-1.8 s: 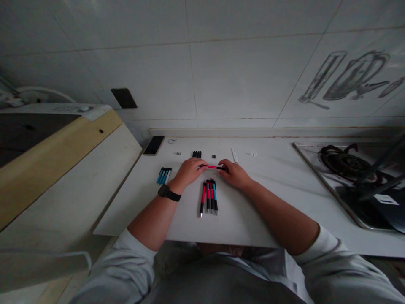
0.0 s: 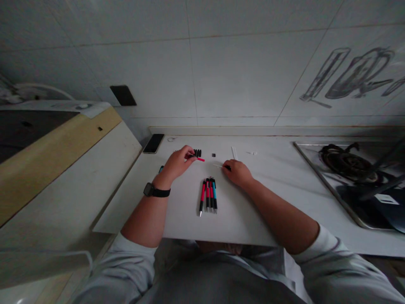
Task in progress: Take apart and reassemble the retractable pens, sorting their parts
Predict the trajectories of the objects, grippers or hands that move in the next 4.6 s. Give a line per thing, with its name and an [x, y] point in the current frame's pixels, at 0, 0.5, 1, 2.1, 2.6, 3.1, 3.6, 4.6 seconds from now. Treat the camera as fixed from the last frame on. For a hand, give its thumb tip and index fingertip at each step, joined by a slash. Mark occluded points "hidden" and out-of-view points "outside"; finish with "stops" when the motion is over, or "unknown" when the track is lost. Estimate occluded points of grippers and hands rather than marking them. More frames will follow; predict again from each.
red pen barrel: [199, 158] [178, 160] [181, 171] [178, 174] [173, 174] stops
black pen grip section: [227, 167] [228, 166] [229, 166] [229, 167] [229, 167] [230, 166] [222, 167] [204, 166]
white ink refill: [217, 165] [218, 165] [219, 163] [219, 164] [218, 164] [219, 163] [224, 153] [225, 159]
left hand: [196, 159]/[194, 155] [177, 157]/[171, 154] [178, 164]/[177, 164] [181, 165]/[181, 165] [175, 168]/[176, 167] [173, 169]/[173, 168] [209, 165]/[208, 163] [213, 167]/[212, 168]
right hand: [224, 168]/[223, 169] [225, 168]/[224, 169] [225, 168]/[224, 169] [225, 168]/[224, 169] [225, 168]/[224, 169] [225, 166]/[224, 167] [223, 159]/[223, 161] [220, 161]/[220, 161]

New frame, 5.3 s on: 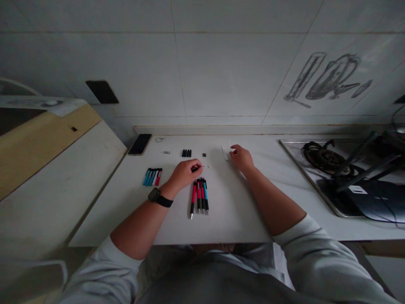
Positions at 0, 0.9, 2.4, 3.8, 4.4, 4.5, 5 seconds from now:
small white pen cam: [209, 166] [209, 166] [209, 166] [239, 143] [247, 149] stops
right hand: [231, 153]/[231, 149] [229, 161]/[227, 156] [227, 159]/[226, 155] [242, 143]/[238, 141] [250, 151]/[248, 150] stops

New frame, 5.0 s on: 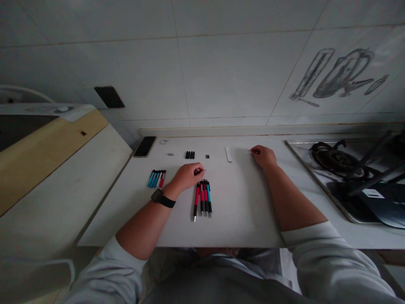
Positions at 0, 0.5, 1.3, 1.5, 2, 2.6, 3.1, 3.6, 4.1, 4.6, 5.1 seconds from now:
black pen grip section: [198, 171] [199, 170] [200, 169] [197, 166] [195, 165] [195, 165] [196, 166] [196, 166] [203, 169] [208, 166] [209, 167]
small pen spring: [205, 170] [205, 168] [207, 167] [214, 156] [212, 156] stops
left hand: [203, 173]/[204, 174] [204, 171]/[206, 171] [205, 169]/[206, 169] [203, 166]/[203, 165] [201, 166]/[201, 165] [200, 166]/[201, 165] [201, 167]/[201, 166] [202, 168]/[201, 166] [207, 172]/[206, 165] [203, 168]/[204, 167] [203, 167]/[201, 173]
right hand: [253, 154]/[251, 152] [224, 158]/[223, 157] [209, 166]/[211, 166] [216, 155]/[217, 156] [213, 155]/[214, 157] [213, 156]/[214, 159] [214, 156]/[213, 156] [214, 156]/[213, 156] [208, 168]/[211, 174] [214, 165]/[214, 172] [214, 166]/[215, 174]

